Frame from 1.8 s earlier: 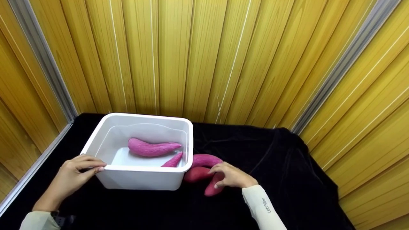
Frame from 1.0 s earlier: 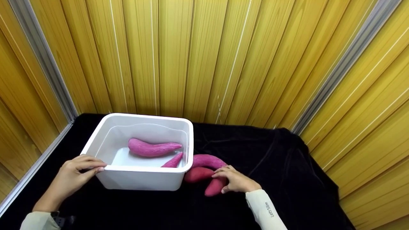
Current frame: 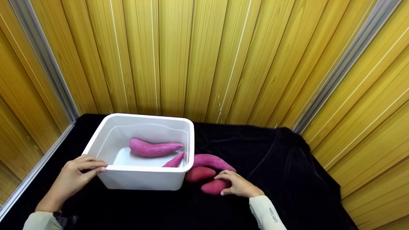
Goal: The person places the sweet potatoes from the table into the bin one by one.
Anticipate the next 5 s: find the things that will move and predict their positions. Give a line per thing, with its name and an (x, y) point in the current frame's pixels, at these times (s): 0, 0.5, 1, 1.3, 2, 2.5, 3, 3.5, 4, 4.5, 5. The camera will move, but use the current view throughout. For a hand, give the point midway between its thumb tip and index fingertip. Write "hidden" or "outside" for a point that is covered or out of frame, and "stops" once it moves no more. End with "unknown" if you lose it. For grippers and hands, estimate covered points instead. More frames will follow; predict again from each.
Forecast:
short red sweet potato: (216, 187) (216, 186) (216, 186) (216, 185) (215, 180) (215, 176) (214, 172) (212, 167) (213, 161) (210, 153) (202, 149)
right hand: (221, 188) (221, 188) (220, 188) (220, 187) (219, 182) (220, 178) (218, 174) (218, 169) (218, 163) (216, 156) (208, 151)

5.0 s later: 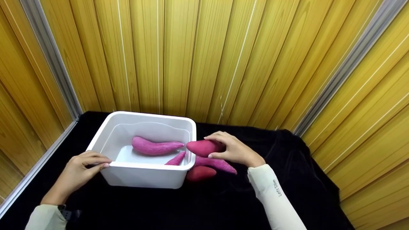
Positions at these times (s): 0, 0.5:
short red sweet potato: (204, 148) (194, 145)
right hand: (210, 150) (199, 147)

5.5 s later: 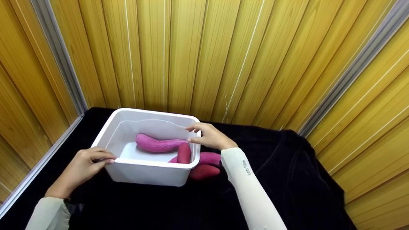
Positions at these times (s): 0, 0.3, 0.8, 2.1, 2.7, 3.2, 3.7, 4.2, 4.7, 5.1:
right hand: (190, 137) (196, 138) (203, 143) (208, 167) (208, 172) (208, 173) (207, 174) (209, 175) (210, 175) (212, 172)

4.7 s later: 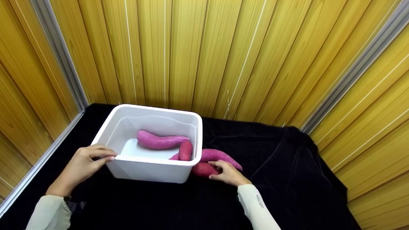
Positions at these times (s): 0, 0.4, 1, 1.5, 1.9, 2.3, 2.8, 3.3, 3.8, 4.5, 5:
short red sweet potato: (206, 170) (209, 168) (212, 161) (214, 154) (216, 148) (217, 144) (218, 136) (216, 131) (210, 126) (198, 122) (189, 122)
right hand: (212, 172) (214, 169) (218, 163) (221, 156) (222, 151) (223, 146) (225, 139) (223, 134) (217, 128) (206, 124) (198, 124)

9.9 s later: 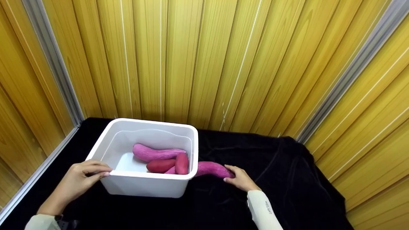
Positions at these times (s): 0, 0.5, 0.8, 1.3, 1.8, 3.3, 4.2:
long curved purple sweet potato: (214, 169) (215, 169) (214, 169) (217, 169) (220, 167) (227, 153) (226, 139)
right hand: (228, 174) (228, 174) (228, 175) (231, 175) (236, 173) (245, 159) (245, 146)

